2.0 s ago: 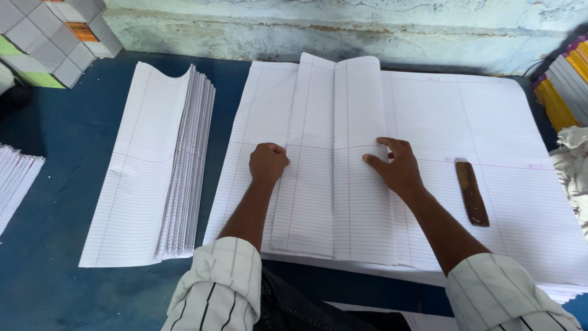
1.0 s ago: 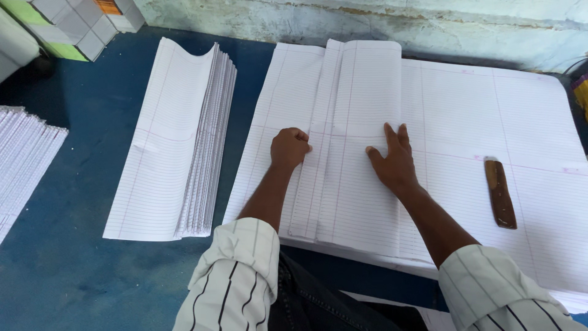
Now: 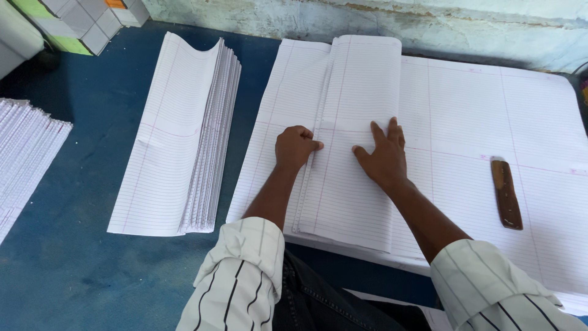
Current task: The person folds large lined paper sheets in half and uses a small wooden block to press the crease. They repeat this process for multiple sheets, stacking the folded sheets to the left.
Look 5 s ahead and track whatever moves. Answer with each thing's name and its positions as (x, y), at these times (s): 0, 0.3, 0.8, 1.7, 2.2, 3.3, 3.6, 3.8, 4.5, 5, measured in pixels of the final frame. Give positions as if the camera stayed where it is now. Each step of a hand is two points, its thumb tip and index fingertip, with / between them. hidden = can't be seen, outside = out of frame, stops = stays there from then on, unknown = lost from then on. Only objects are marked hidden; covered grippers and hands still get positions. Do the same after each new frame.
left hand: (322, 146)/(311, 139) (320, 147)/(311, 138) (320, 148)/(311, 140) (318, 144)/(312, 139) (317, 141)/(314, 142) (315, 142)/(313, 142) (312, 142)/(312, 133) (316, 146)/(324, 116) (348, 151)/(325, 137) (348, 156)/(331, 133)
right hand: (355, 150)/(375, 125) (352, 152)/(373, 126) (377, 144)/(386, 124) (370, 146)/(383, 124) (369, 149)/(381, 127) (367, 149)/(377, 128) (367, 150)/(373, 130) (366, 151)/(371, 130) (367, 148)/(374, 129) (388, 141)/(400, 126)

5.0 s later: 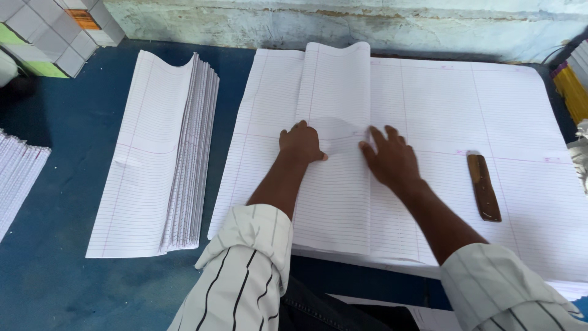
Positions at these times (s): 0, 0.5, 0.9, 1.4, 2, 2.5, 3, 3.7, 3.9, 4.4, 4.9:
small wooden block: (483, 187) (483, 187) (487, 190) (451, 171) (378, 130) (372, 143) (375, 139) (375, 114) (374, 106) (371, 91) (367, 78)
left hand: (327, 160)/(310, 139) (326, 161)/(309, 128) (324, 159)/(318, 124) (323, 152)/(330, 128) (325, 154)/(331, 127) (324, 156)/(331, 129) (336, 174)/(329, 131) stops
right hand: (362, 144)/(374, 128) (448, 160)/(478, 146) (471, 185)/(493, 186) (442, 176)/(455, 175) (382, 137)/(375, 117) (372, 156)/(366, 137) (370, 155)/(368, 136) (371, 132)/(369, 114) (371, 126)/(369, 108) (369, 113)/(368, 96) (368, 101)/(367, 85)

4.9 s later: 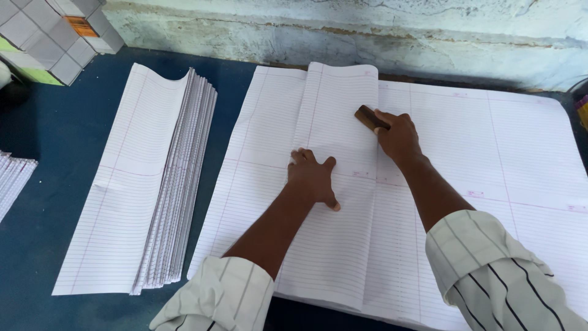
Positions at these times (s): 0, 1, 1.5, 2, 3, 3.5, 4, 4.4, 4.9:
small wooden block: (376, 121) (377, 99) (378, 89) (380, 84) (379, 97) (378, 116) (377, 138) (374, 157) (375, 177)
right hand: (377, 130)/(377, 112) (379, 107)/(381, 90) (380, 98)/(383, 81) (381, 92)/(386, 74) (380, 106)/(380, 89) (379, 125)/(379, 108) (378, 146)/(377, 128) (378, 165)/(373, 146) (381, 187)/(372, 167)

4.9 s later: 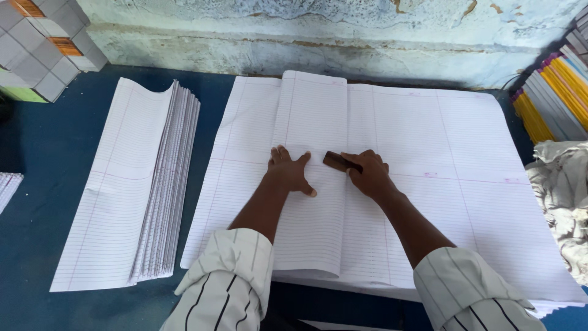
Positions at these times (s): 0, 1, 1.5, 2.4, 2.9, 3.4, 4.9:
small wooden block: (345, 164) (349, 195) (347, 206) (347, 234) (347, 256) (348, 281) (373, 249)
left hand: (314, 198)/(306, 152) (315, 198)/(306, 153) (314, 199)/(299, 158) (314, 197)/(298, 168) stops
right hand: (351, 172)/(342, 155) (353, 202)/(341, 186) (354, 211)/(340, 194) (353, 235)/(337, 219) (354, 254)/(335, 237) (356, 277)/(335, 258) (374, 247)/(368, 230)

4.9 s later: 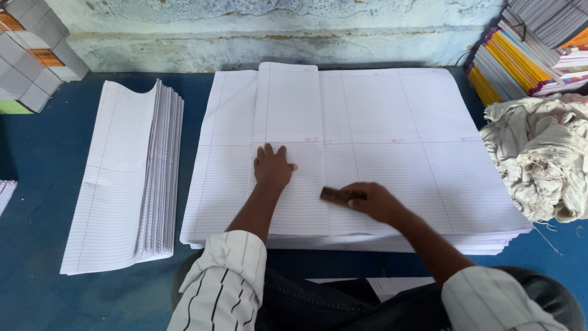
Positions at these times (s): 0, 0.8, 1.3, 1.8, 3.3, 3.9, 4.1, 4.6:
folded lined paper sheets: (288, 144) (286, 146) (285, 145) (286, 144) (283, 145) (279, 145) (280, 144) (308, 137)
small wooden block: (345, 198) (473, 168) (541, 211) (541, 258) (529, 264) stops
left hand: (296, 165)/(281, 147) (314, 183)/(310, 175) (327, 181)/(311, 170) (323, 182)/(310, 170) (322, 162)/(314, 146) (310, 163)/(308, 148) (312, 156)/(308, 138) (323, 122)/(321, 102)
right hand: (350, 203)/(344, 192) (466, 168)/(466, 156) (535, 207)/(534, 199) (534, 251)/(530, 246) (493, 183)/(496, 187) (422, 156)/(424, 159) (395, 154)/(398, 156) (349, 154)/(349, 160)

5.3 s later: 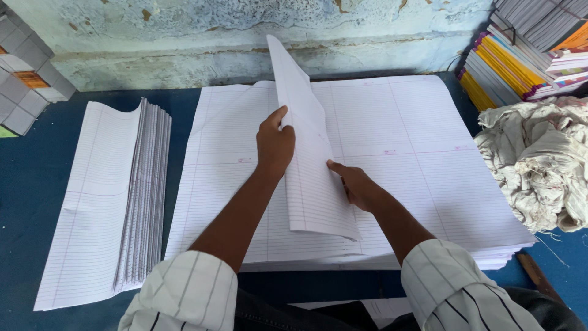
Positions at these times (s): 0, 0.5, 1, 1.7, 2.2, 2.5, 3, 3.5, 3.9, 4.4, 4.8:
folded lined paper sheets: (309, 152) (296, 157) (296, 164) (290, 164) (264, 155) (230, 148) (163, 156) (111, 173) (84, 187) (85, 200) (89, 199)
left hand: (287, 127)/(285, 107) (261, 154)/(256, 137) (268, 170)/(264, 157) (263, 168)/(250, 153) (237, 158)/(227, 141) (201, 155)/(195, 137) (136, 166)/(129, 149) (84, 185)/(68, 166) (58, 200)/(43, 181) (57, 213)/(44, 196) (59, 216)/(44, 199)
right hand: (330, 161)/(336, 177) (317, 176)/(329, 177) (317, 178)/(329, 179) (310, 178)/(324, 164) (283, 169)/(301, 153) (248, 165)/(266, 150) (182, 174)/(202, 158) (126, 196)/(148, 176) (97, 210)/(122, 189) (101, 224)/(123, 200) (101, 219)/(128, 200)

